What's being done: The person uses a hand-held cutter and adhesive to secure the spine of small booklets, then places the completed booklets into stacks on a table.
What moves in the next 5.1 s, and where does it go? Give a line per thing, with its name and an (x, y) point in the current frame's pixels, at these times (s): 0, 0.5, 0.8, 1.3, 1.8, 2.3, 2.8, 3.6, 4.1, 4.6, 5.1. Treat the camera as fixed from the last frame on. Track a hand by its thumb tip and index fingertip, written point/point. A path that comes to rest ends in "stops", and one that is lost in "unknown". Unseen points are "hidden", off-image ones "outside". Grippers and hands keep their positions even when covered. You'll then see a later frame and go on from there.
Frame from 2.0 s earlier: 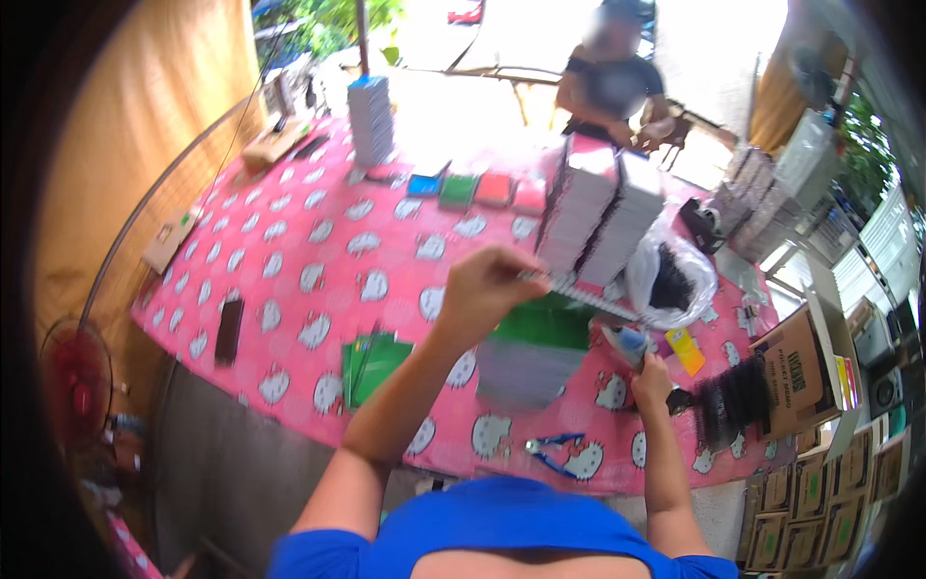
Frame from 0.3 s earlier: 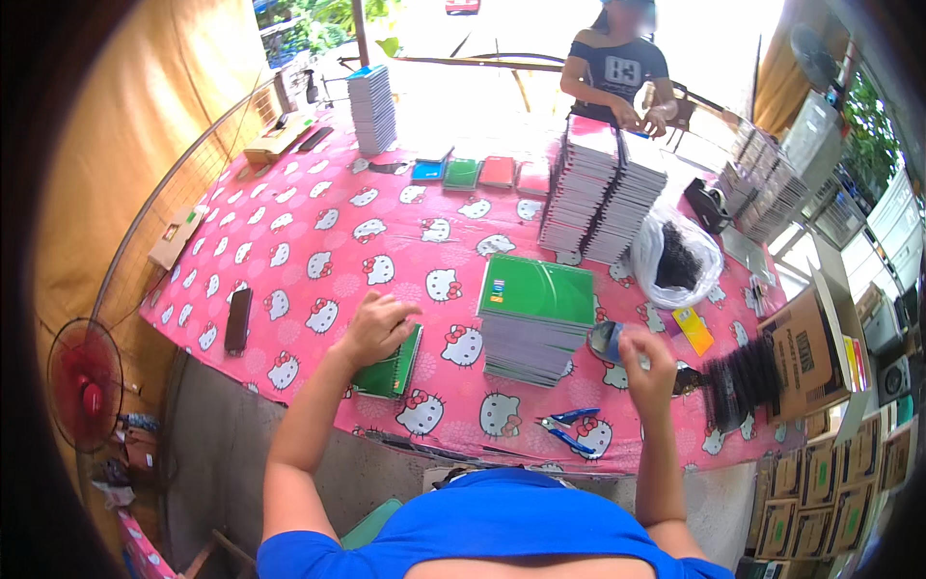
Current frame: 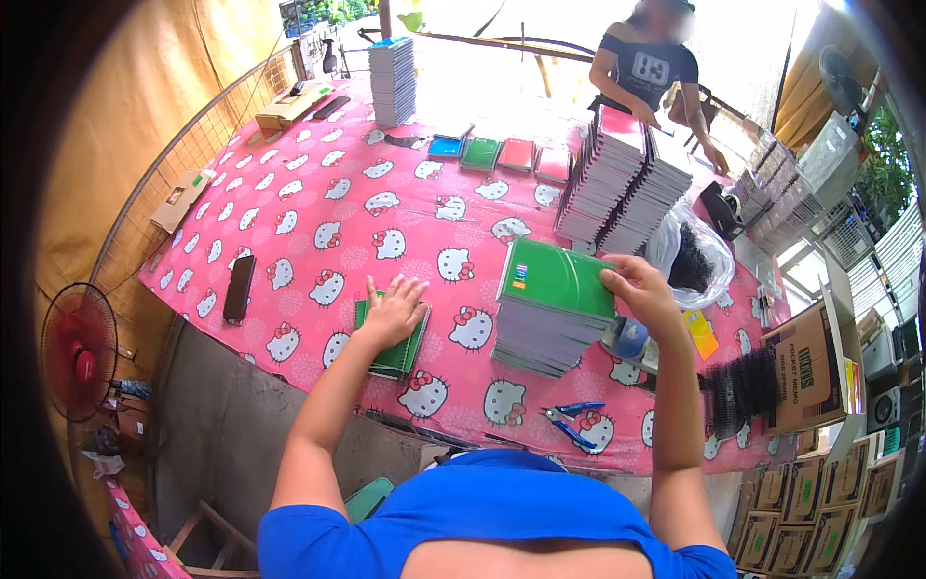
blue and grey slipper: (627, 339) (627, 339) (627, 339) (627, 339) (627, 339) (627, 339) (627, 339) (627, 339) (627, 339) (629, 335) (694, 251)
green spiral notebook: (558, 279) (559, 258) (568, 259) (558, 263) (562, 259) (563, 258) (568, 258) (567, 255) (584, 256) (588, 268) (584, 269)
black spiral binding coil: hidden hidden hidden (691, 306) (653, 276) (645, 277) (636, 268) (643, 262) (647, 265) (675, 294) (674, 298)
left hand: (421, 306)/(415, 282) (583, 252)/(588, 237) (594, 253)/(599, 242) (597, 267)/(593, 244) (598, 266)/(594, 244) (599, 270)/(596, 249) (609, 266)/(602, 248) (615, 263)/(608, 251) (610, 263)/(605, 249) (602, 270)/(597, 243) (596, 269)/(591, 247)
right hand: (604, 273)/(606, 264) (583, 276)/(605, 254) (694, 366)/(707, 364) (687, 314)/(688, 298) (641, 276)/(647, 261) (628, 282)/(626, 263) (624, 262)/(632, 253) (631, 261)/(633, 255) (631, 259)/(633, 254) (645, 335)/(658, 320) (658, 281)/(664, 248)

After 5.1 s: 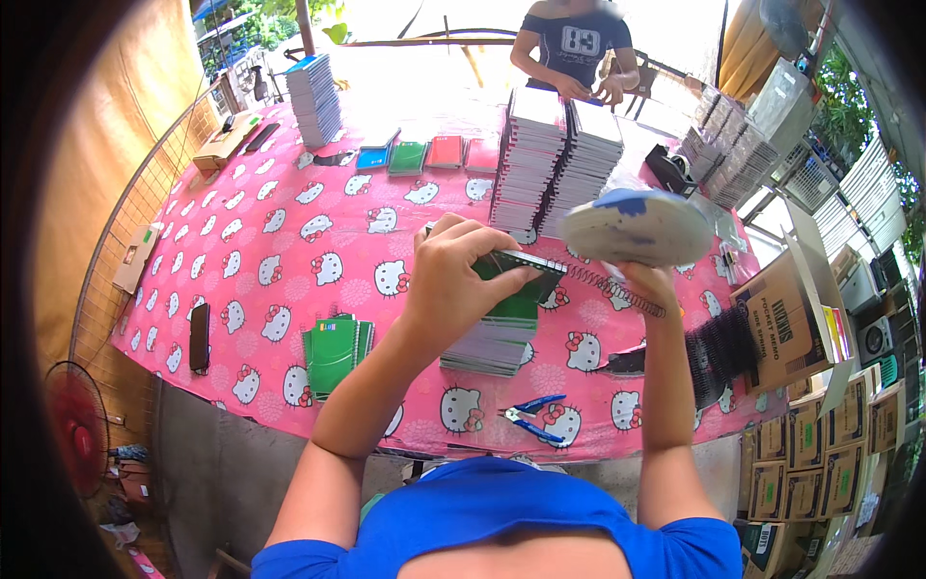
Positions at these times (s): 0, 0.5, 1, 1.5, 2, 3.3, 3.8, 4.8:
blue and grey slipper: (637, 229) (615, 222) (551, 181) (612, 189) (520, 199) (580, 347) stops
blue-handled cutting pliers: (530, 415) (530, 415) (530, 415) (530, 415) (530, 415) (525, 420) (538, 376) (533, 427)
green spiral notebook: (506, 272) (501, 265) (515, 260) (509, 266) (511, 259) (481, 288) (489, 300) (321, 355)
black spiral binding coil: (609, 288) (572, 271) (543, 242) (558, 251) (530, 241) (522, 298) (525, 306) hidden
left hand: (517, 271)/(507, 249) (520, 269)/(508, 242) (504, 246)/(495, 192) (480, 251)/(468, 210) (464, 246)/(454, 210) (517, 329)/(513, 316) (505, 340)/(505, 326) (298, 335)/(266, 336)
right hand: (602, 266)/(603, 230) (599, 240)/(580, 193) (569, 198)/(557, 158) (580, 228)/(555, 183) (556, 212)/(530, 165) (531, 432)/(545, 399) (541, 399)/(564, 355) (549, 269)/(551, 257)

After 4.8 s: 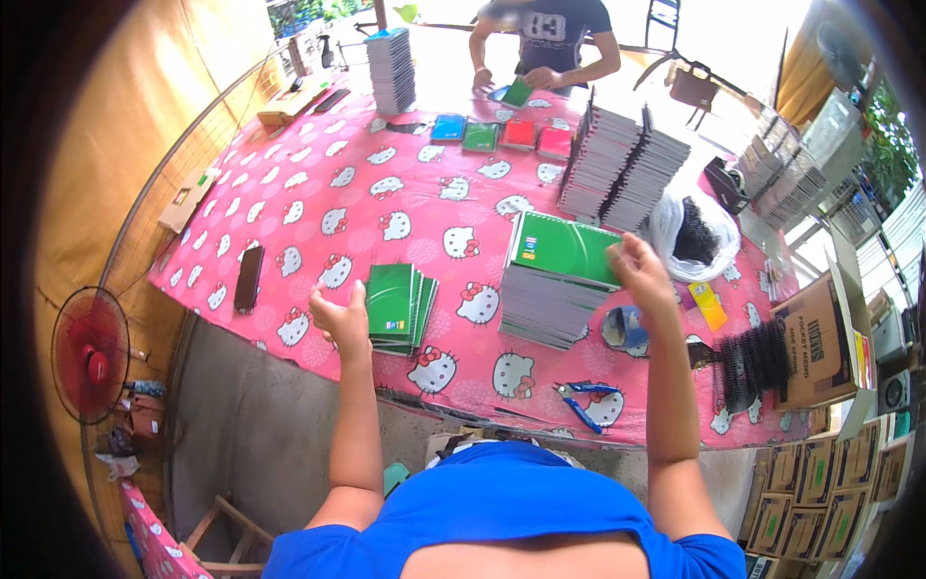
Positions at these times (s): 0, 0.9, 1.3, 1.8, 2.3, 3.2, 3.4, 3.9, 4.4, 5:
blue and grey slipper: (628, 329) (628, 329) (628, 329) (628, 329) (628, 329) (628, 329) (628, 329) (628, 329) (628, 329) (674, 198)
green spiral notebook: (567, 249) (579, 240) (583, 244) (581, 244) (585, 241) (584, 243) (582, 243) (576, 246) (590, 241) (588, 234)
black spiral binding coil: hidden hidden hidden (731, 341) (668, 260) (653, 252) (650, 250) (645, 252) (668, 254) (661, 244)
left hand: (359, 284)/(324, 282) (596, 230)/(592, 218) (597, 238)/(596, 223) (606, 240)/(599, 223) (608, 239)/(600, 225) (611, 249)/(602, 222) (610, 248)/(601, 224) (614, 249)/(603, 229) (616, 246)/(607, 224) (601, 233)/(588, 209)
right hand: (617, 247)/(617, 239) (657, 288)/(672, 278) (705, 369)/(718, 365) (731, 348)/(730, 344) (651, 269)/(654, 241) (637, 246)/(640, 228) (622, 247)/(636, 232) (624, 246)/(633, 241) (683, 280)/(690, 262) (658, 235)/(655, 202)

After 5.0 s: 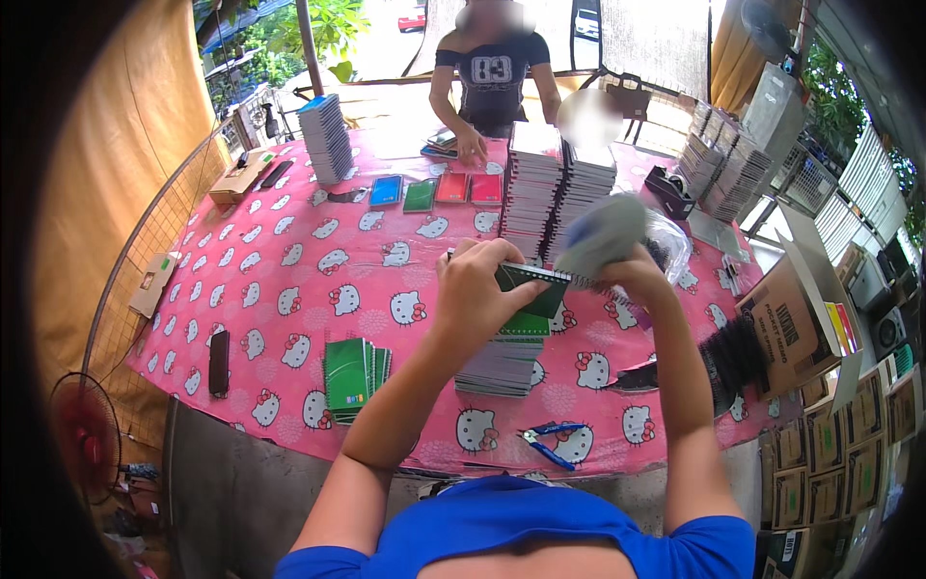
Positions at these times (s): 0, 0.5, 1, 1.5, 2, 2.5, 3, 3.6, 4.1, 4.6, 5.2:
blue and grey slipper: (602, 236) (568, 237) (578, 220) (524, 231) (563, 217) (594, 308) (583, 347) stops
blue-handled cutting pliers: (547, 441) (547, 441) (547, 441) (547, 441) (547, 441) (547, 441) (555, 430) (510, 407) (547, 440) stops
green spiral notebook: (521, 288) (530, 285) (522, 286) (525, 283) (527, 272) (529, 283) (477, 332) (466, 356) (350, 391) (348, 378) (348, 378)
bundle of green unbound booklets: hidden hidden hidden hidden hidden hidden hidden hidden (500, 306) (527, 310) (526, 312)
black spiral binding coil: (596, 284) (570, 276) (549, 271) (540, 270) (541, 261) (546, 259) (517, 329) (507, 347) hidden hidden hidden
left hand: (534, 284)/(517, 264) (529, 282)/(513, 253) (487, 277)/(469, 245) (482, 270)/(476, 242) (487, 271)/(483, 249) (513, 272)/(504, 254) (506, 365)/(503, 352) (474, 376)/(474, 364) (358, 345)/(359, 329) (475, 313)/(466, 293) (465, 317)/(466, 296)
right hand: (600, 270)/(594, 236) (595, 262)/(578, 223) (572, 255)/(550, 206) (558, 250)/(536, 203) (562, 255)/(541, 207) (595, 327)/(608, 299) (547, 443)/(554, 418) (534, 418)/(514, 399) (578, 337)/(570, 335) (563, 289)/(550, 303) (562, 299)/(549, 306)

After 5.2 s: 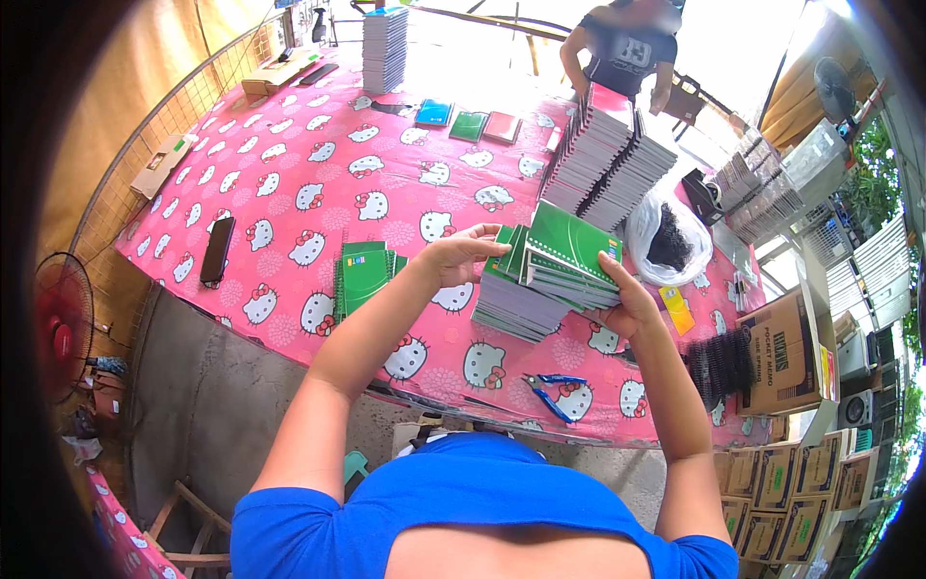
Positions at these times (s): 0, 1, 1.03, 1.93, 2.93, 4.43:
bundle of green unbound booklets: (567, 256) (554, 253) (556, 253) (590, 261) stops
left hand: (505, 245)/(505, 228) (530, 277)/(511, 196) (533, 280)/(510, 196) (492, 202)/(454, 167) (521, 238)/(534, 186) (603, 236)/(597, 220)
right hand: (605, 253)/(586, 258) (550, 297)/(585, 239) (548, 297)/(586, 240) (575, 241)/(551, 220) (576, 241)/(594, 226) (622, 247)/(623, 237)

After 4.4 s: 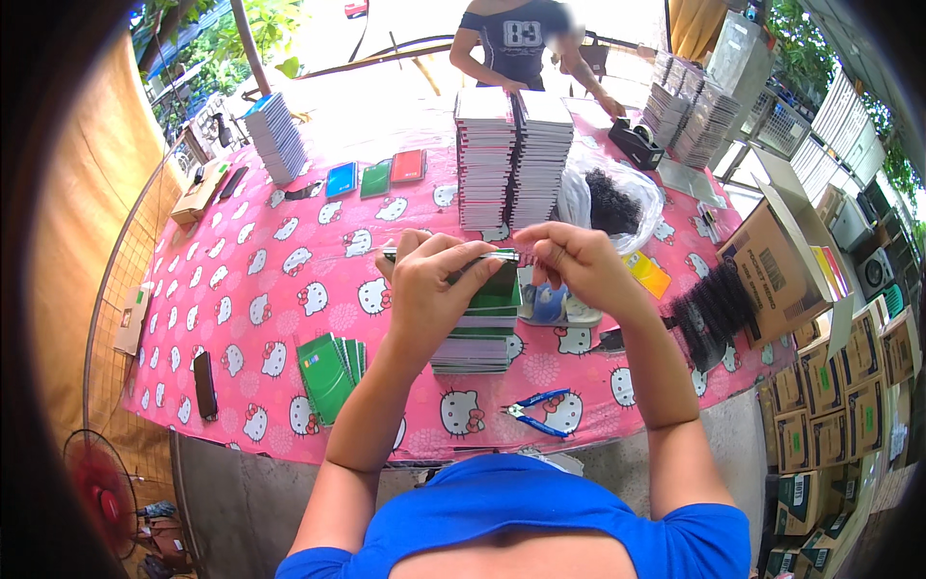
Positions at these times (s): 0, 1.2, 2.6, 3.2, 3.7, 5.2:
blue and grey slipper: (557, 304) (557, 304) (492, 193) (554, 311) stops
blue-handled cutting pliers: (532, 413) (532, 413) (532, 413) (532, 413) (519, 345) (521, 414)
green spiral notebook: (463, 269) (481, 277) (491, 256) (443, 266) (459, 290) (309, 364)
black spiral binding coil: (547, 258) (582, 277) (505, 233) (480, 251) (487, 290) hidden
left hand: (497, 264)/(487, 248) (500, 274)/(487, 252) (441, 249)/(426, 218) (481, 296)/(477, 285) (481, 324)/(470, 313) (472, 264)/(475, 242)
right hand: (525, 265)/(524, 252) (589, 302)/(592, 277) (528, 222)/(503, 191) (544, 387)/(555, 347) (514, 369)/(528, 330) (650, 271)/(654, 258)

